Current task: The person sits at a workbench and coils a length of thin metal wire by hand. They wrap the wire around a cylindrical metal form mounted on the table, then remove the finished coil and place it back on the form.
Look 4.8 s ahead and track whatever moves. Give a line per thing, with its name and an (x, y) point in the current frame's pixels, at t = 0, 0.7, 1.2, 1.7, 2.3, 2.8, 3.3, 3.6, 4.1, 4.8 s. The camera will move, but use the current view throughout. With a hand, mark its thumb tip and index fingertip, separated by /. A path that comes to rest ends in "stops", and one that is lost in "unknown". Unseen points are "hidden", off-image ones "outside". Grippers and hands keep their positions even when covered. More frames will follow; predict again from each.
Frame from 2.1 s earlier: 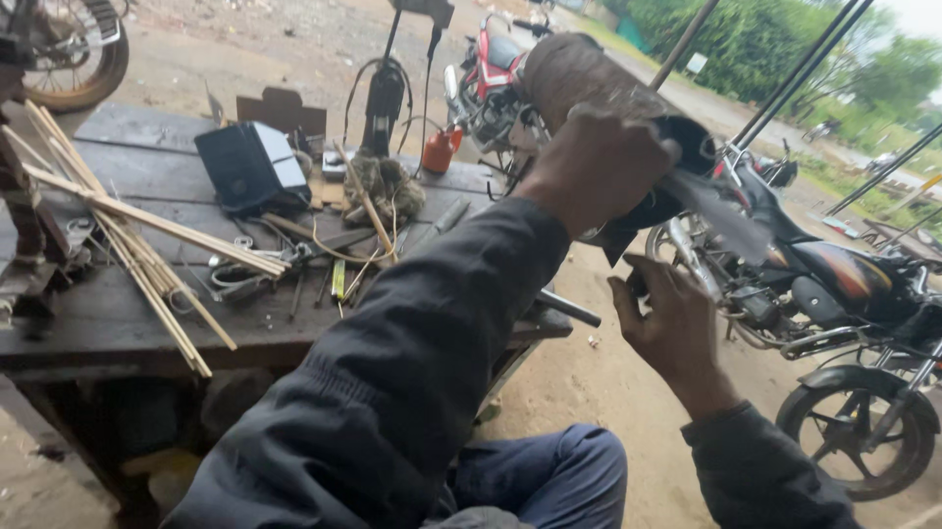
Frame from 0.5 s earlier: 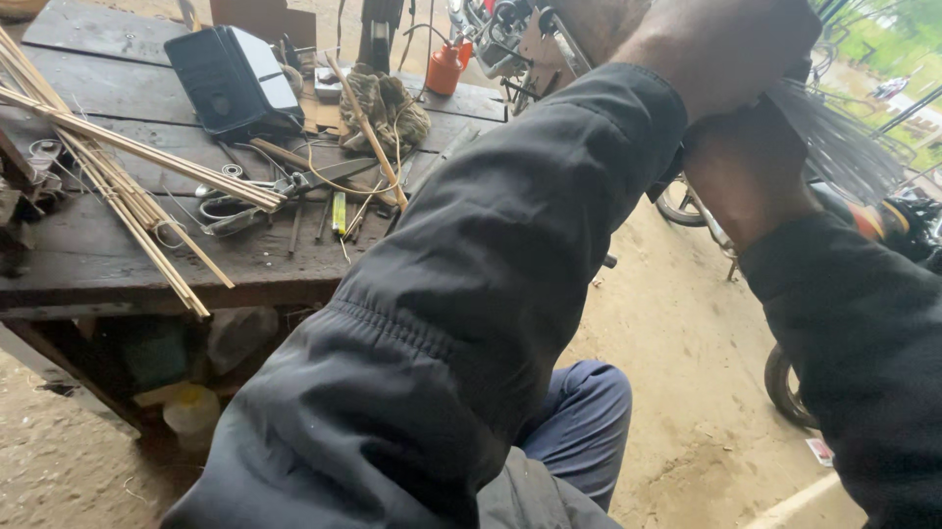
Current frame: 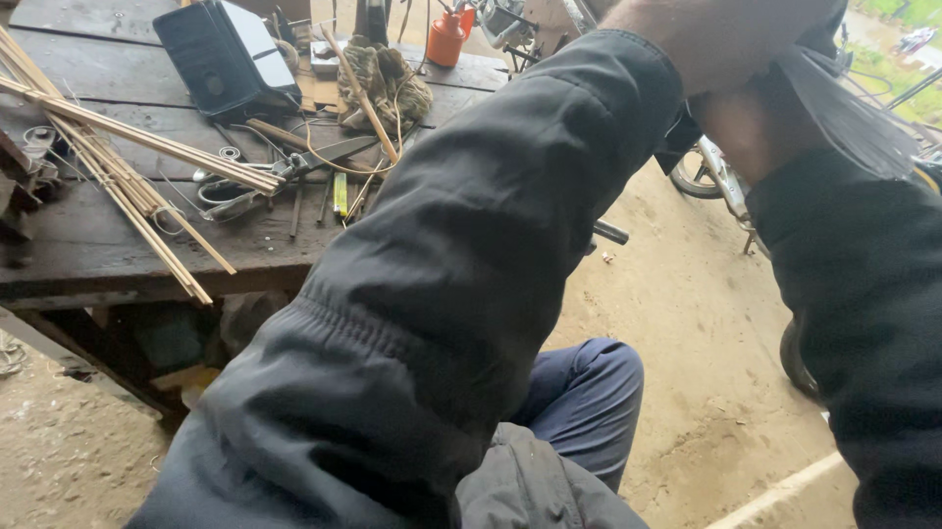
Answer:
coil of thin white wire: (846, 121) (803, 115) (737, 126) (740, 144) (732, 125) (741, 131) (734, 113) (727, 128) (730, 107) (694, 121)
right hand: (696, 89)/(702, 86) (695, 81)/(701, 73) (678, 67)/(679, 60) (699, 82)/(697, 74) (681, 60)/(684, 45) (695, 84)/(696, 63) (686, 43)/(690, 12) (685, 63)/(696, 45) (668, 59)/(675, 27) (648, 160)/(664, 107)

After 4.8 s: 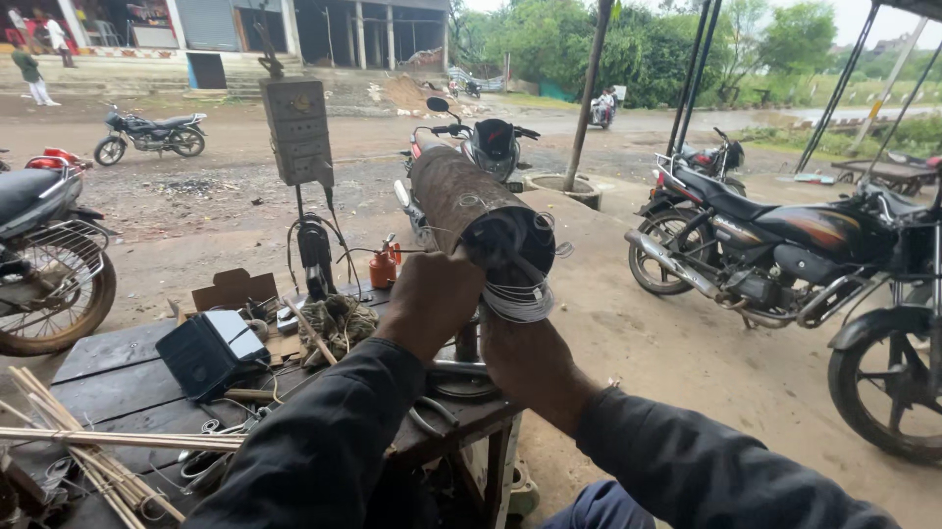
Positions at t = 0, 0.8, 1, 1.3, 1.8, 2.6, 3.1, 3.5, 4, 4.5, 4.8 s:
coil of thin white wire: (517, 298) (495, 292) (488, 296) (502, 290) (500, 272) (470, 282) (498, 288) (530, 279) (517, 286) (545, 284) (545, 289)
left hand: (465, 281)/(459, 288) (462, 284)/(484, 255) (457, 282)/(480, 257) (470, 285)/(490, 262) (463, 276)/(480, 261) (455, 299)/(472, 267) (471, 303)/(488, 269) (481, 296)/(504, 262) (464, 305)/(476, 279) (483, 281)/(422, 222) (495, 275)/(441, 224)
right hand: (498, 334)/(490, 298) (453, 274)/(466, 237) (442, 260)/(449, 231) (452, 240)/(446, 223) (463, 211)/(450, 200) (454, 249)/(454, 214) (529, 347)/(525, 325) (571, 296)/(551, 261) (526, 257)/(540, 255) (524, 248)/(529, 246) (523, 251)/(530, 246)

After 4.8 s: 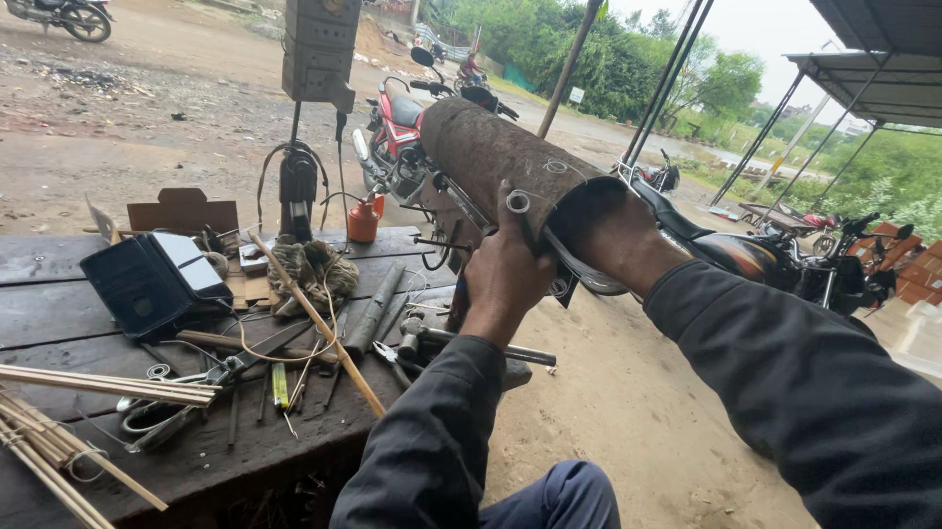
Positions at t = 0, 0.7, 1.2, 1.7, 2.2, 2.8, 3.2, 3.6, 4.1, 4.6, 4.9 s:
coil of thin white wire: (586, 273) (571, 250) (577, 261) (564, 257) (567, 255) (567, 255) (599, 260) (595, 257) (591, 254) (584, 267) (541, 275)
left hand: (549, 252)/(500, 187) (545, 243)/(514, 191) (545, 248)/(515, 198) (544, 252)/(507, 192) (532, 249)/(497, 193) (527, 254)/(495, 207) (589, 265)/(597, 225) (592, 265)/(592, 248) (587, 273)/(589, 261) (581, 223)/(576, 222) (550, 231)/(528, 227)
right hand: (570, 232)/(576, 228) (581, 238)/(577, 234) (563, 233)/(566, 230) (570, 232)/(568, 227) (646, 302)/(631, 251) (619, 275)/(624, 241) (623, 271)/(623, 238) (626, 238)/(602, 237) (598, 248)/(595, 240) (590, 289)/(599, 250) (581, 296)/(587, 263)

